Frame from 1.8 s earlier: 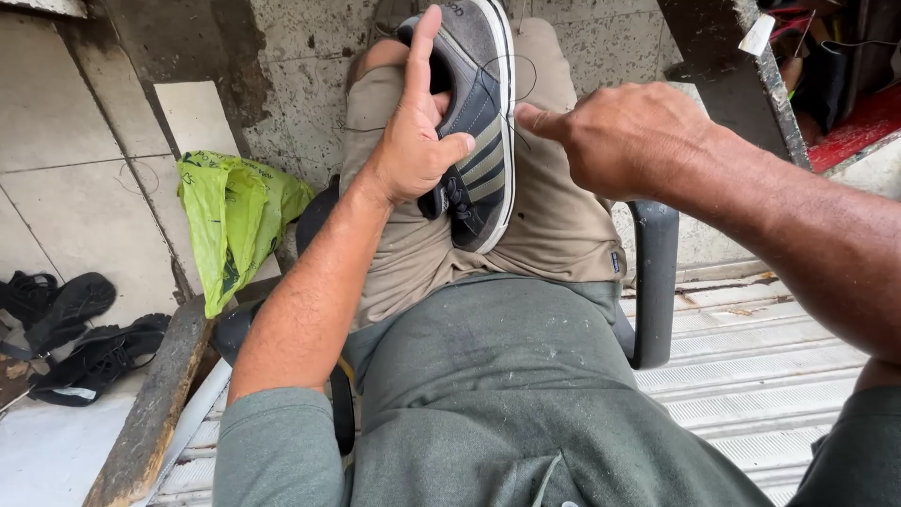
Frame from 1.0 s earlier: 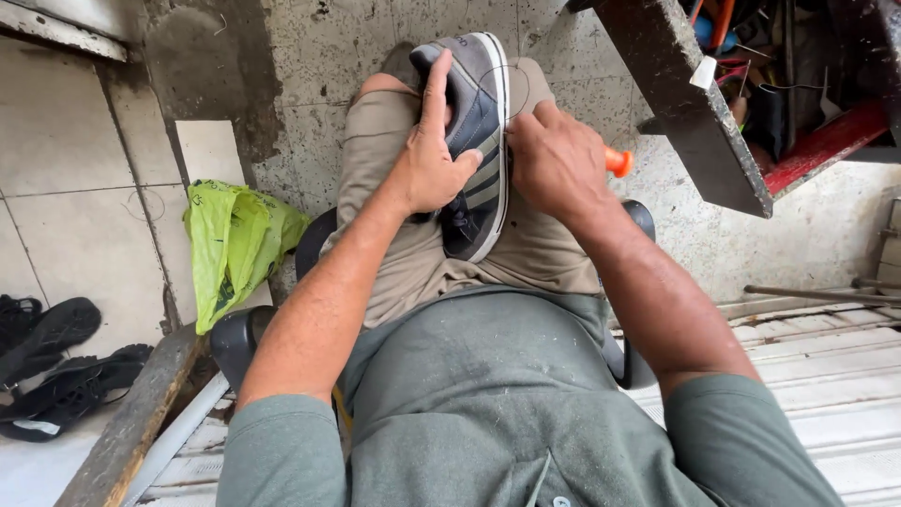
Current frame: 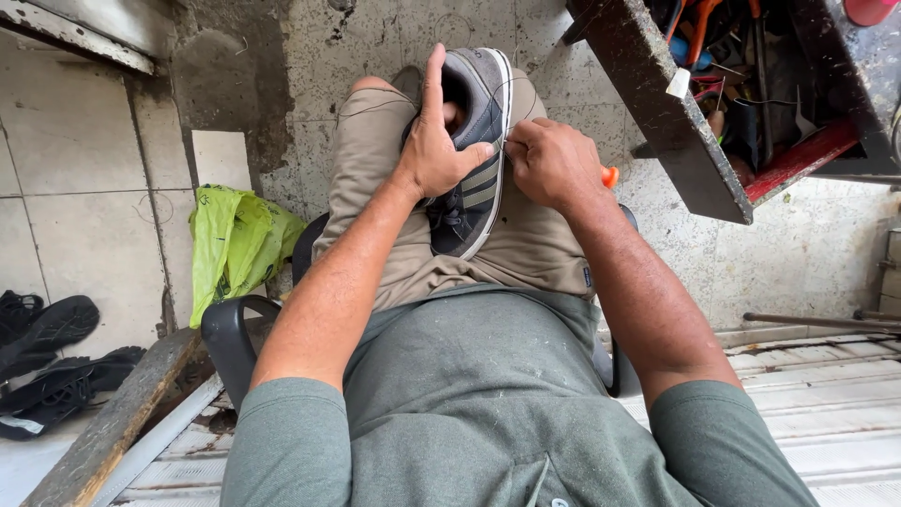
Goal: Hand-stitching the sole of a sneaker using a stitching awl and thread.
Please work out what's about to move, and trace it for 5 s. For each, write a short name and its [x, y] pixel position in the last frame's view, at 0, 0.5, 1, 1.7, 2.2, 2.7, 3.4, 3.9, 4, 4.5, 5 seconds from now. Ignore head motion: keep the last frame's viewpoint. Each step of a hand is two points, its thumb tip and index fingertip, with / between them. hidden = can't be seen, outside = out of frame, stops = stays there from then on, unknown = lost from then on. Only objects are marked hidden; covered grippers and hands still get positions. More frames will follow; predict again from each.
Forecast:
orange-handled stitching awl: [602, 175] [602, 170] [605, 178] [609, 173] [635, 132] [632, 164] [509, 270] stops
thin dark stitching thread: [529, 85] [430, 113] [517, 86] [524, 89] [523, 132] [542, 157] [519, 145] [537, 147] [541, 145] [539, 157] [530, 153]
left hand: [488, 147]/[436, 47] [281, 86]/[284, 85] [469, 112]/[422, 151] [497, 160]/[468, 159] [500, 152]/[472, 144] [489, 150]/[471, 117] [494, 157]/[477, 125] [488, 154]/[469, 130] stops
right hand: [514, 145]/[516, 149] [509, 138]/[517, 146] [508, 143]/[518, 149] [509, 151]/[514, 148] [495, 149]/[561, 137] [625, 172]/[630, 172] [504, 113]/[517, 76] [635, 119]/[656, 86] [592, 157]/[616, 109] [581, 146]/[597, 140] [557, 151]/[577, 152]

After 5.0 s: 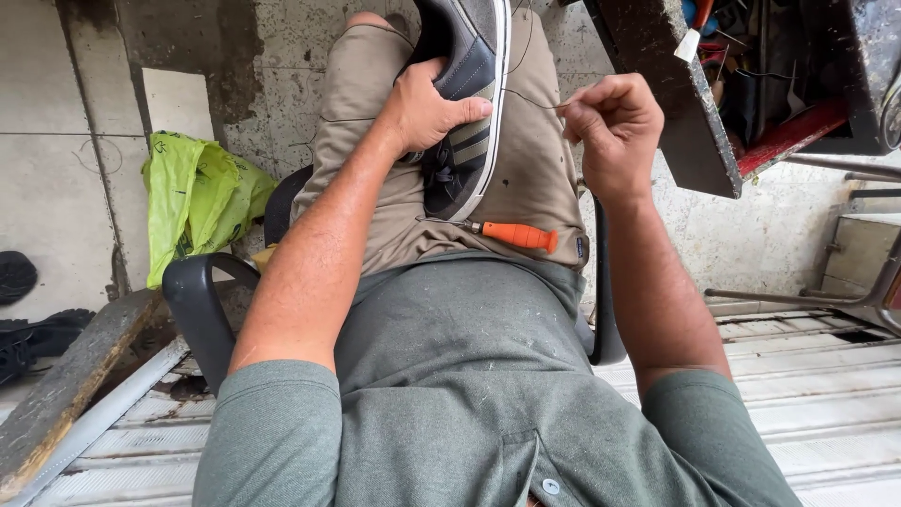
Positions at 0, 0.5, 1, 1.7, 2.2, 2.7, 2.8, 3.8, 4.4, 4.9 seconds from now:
orange-handled stitching awl: [504, 231] [504, 231] [504, 231] [504, 231] [504, 231] [504, 231] [504, 231] [504, 231] [501, 234] [567, 174]
thin dark stitching thread: [538, 103] [530, 75] [525, 58] [517, 91] [545, 83] [516, 80] [391, 28] [385, 156] [546, 106] [546, 106]
left hand: [490, 106]/[470, 80] [489, 107]/[468, 79] [490, 106]/[468, 92] [486, 111]/[465, 90] [325, 88]/[316, 70] [398, 117]/[405, 66] [401, 105]/[415, 91] [335, 207]/[329, 244] [488, 86]/[466, 79] [478, 100]/[480, 62]
right hand: [567, 102]/[590, 103] [588, 110]/[599, 53] [539, 195]/[568, 182] [514, 84]/[545, 85] [604, 93]/[601, 113] [534, 72]/[575, 90] [477, 106]/[535, 72] [469, 110]/[520, 116] [510, 258]/[511, 220] [563, 200]/[565, 166]

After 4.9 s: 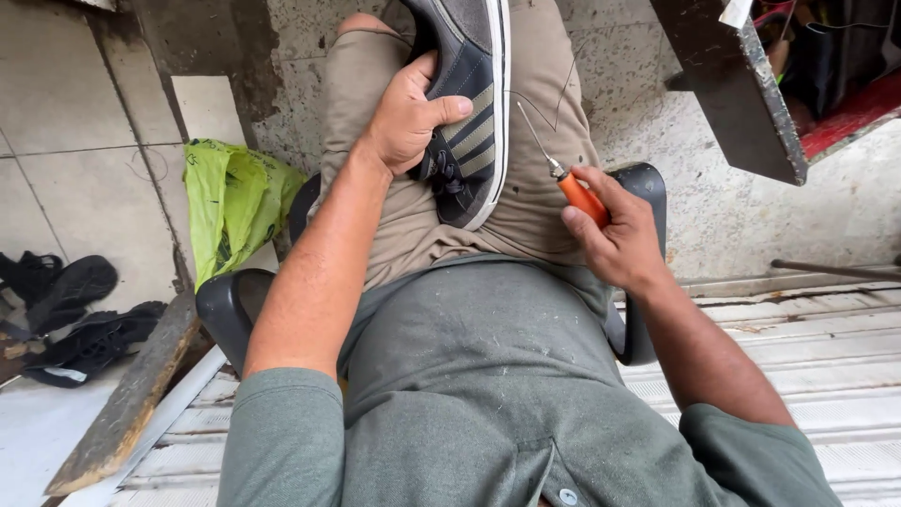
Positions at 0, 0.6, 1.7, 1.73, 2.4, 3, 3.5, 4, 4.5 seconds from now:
orange-handled stitching awl: [570, 186] [559, 181] [598, 138] [598, 137] [599, 131] [579, 102] [560, 92] [552, 99] [575, 108]
left hand: [471, 106]/[472, 63] [470, 105]/[473, 61] [472, 108]/[473, 73] [473, 107]/[473, 73] [478, 111]/[480, 79] [482, 119]/[485, 93] [482, 119]/[488, 92] [482, 117]/[487, 89] [478, 112]/[482, 81]
right hand: [569, 210]/[572, 171] [558, 205]/[561, 168] [613, 150]/[590, 124] [612, 148]/[590, 124] [613, 135]/[588, 119] [607, 106]/[574, 100] [607, 119]/[576, 105] [606, 131]/[552, 96] [595, 124]/[574, 98]

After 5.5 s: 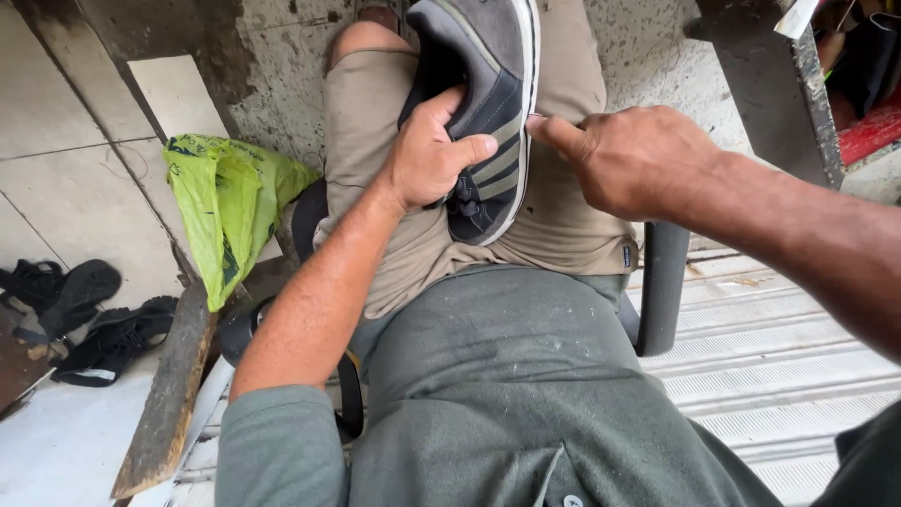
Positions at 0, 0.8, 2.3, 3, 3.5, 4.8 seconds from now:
grey and navy striped sneaker: [487, 115] [560, 105] [504, 137] [472, 140] [476, 157] [461, 181]
orange-handled stitching awl: [532, 127] hidden [683, 177] [841, 108] [587, 312] [564, 214]
thin dark stitching thread: hidden [504, 179] hidden [564, 51] [483, 265] [483, 265]
left hand: [496, 142]/[501, 107] [449, 269]/[447, 256] [546, 210]/[510, 162] [491, 140]/[451, 137] [472, 183]/[466, 140] [441, 212]/[453, 155]
right hand: [547, 145]/[538, 123] [601, 134]/[604, 147] [554, 134]/[567, 138] [615, 80]/[723, 82] [542, 272]/[574, 275] [505, 245]/[517, 180]

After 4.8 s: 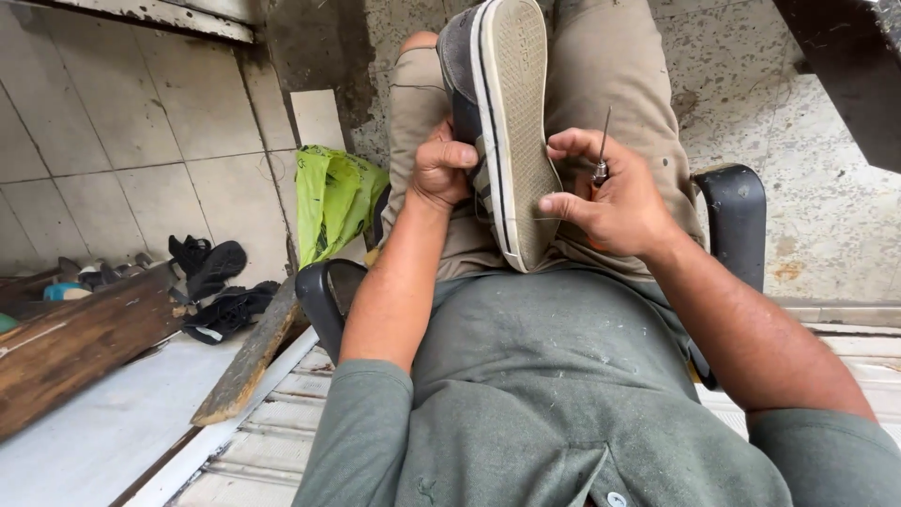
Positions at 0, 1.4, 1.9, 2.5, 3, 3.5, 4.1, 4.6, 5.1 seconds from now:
grey and navy striped sneaker: [500, 134] [513, 139] [523, 103] [519, 99] [522, 94] [521, 88] [518, 87] [522, 91] [537, 105]
orange-handled stitching awl: [600, 175] [602, 173] [678, 142] [595, 109] [641, 98] [767, 74] [743, 73] [707, 98] [724, 121]
thin dark stitching thread: [524, 218] [524, 218] [524, 218] [524, 218] [524, 218] [524, 218] [524, 218] [524, 218] [414, 88]
left hand: [479, 160]/[493, 108] [476, 168]/[492, 114] [525, 109]/[531, 69] [519, 108]/[525, 65] [532, 102]/[537, 67] [527, 101]/[535, 71] [527, 98]/[536, 66] [526, 131]/[498, 94] [328, 91]/[343, 93]
right hand: [538, 202]/[555, 141] [538, 197]/[570, 139] [669, 151]/[663, 109] [623, 141]/[603, 106] [641, 108]/[602, 74] [615, 83]/[572, 64] [581, 95]/[573, 85] [584, 83]/[597, 90] [595, 103]/[604, 100]

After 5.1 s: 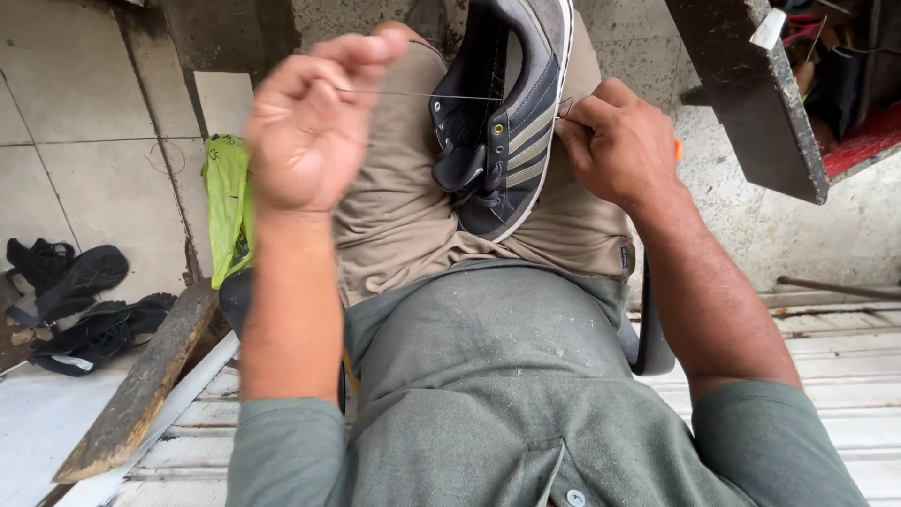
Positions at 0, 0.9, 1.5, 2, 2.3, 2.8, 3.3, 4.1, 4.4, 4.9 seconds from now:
grey and navy striped sneaker: [507, 120] [504, 122] [497, 117] [497, 126] [501, 129] [506, 125] [502, 124] [501, 135] stops
orange-handled stitching awl: [674, 149] [672, 155] [801, 117] [529, 257] [539, 264] stops
thin dark stitching thread: [429, 96] [544, 97] [583, 98] [567, 130] [567, 130] [575, 159] [573, 126] [593, 111] [592, 116] [389, 163]
left hand: [331, 89]/[348, 93] [533, 134]/[499, 137] [519, 124]/[496, 108] [518, 131]/[506, 116] [519, 133]/[511, 111] [522, 126]/[493, 136] [517, 128]/[488, 137] [384, 144]/[354, 172] [279, 184]/[283, 193] [276, 208]/[267, 246]
right hand: [562, 123]/[569, 121] [561, 125]/[561, 124] [607, 90]/[702, 116] [529, 244]/[555, 242] [628, 150]/[663, 121] [699, 222]/[690, 215] [650, 157]/[646, 116] [647, 120]/[667, 113] [693, 115]/[715, 112] [513, 151]/[585, 125]

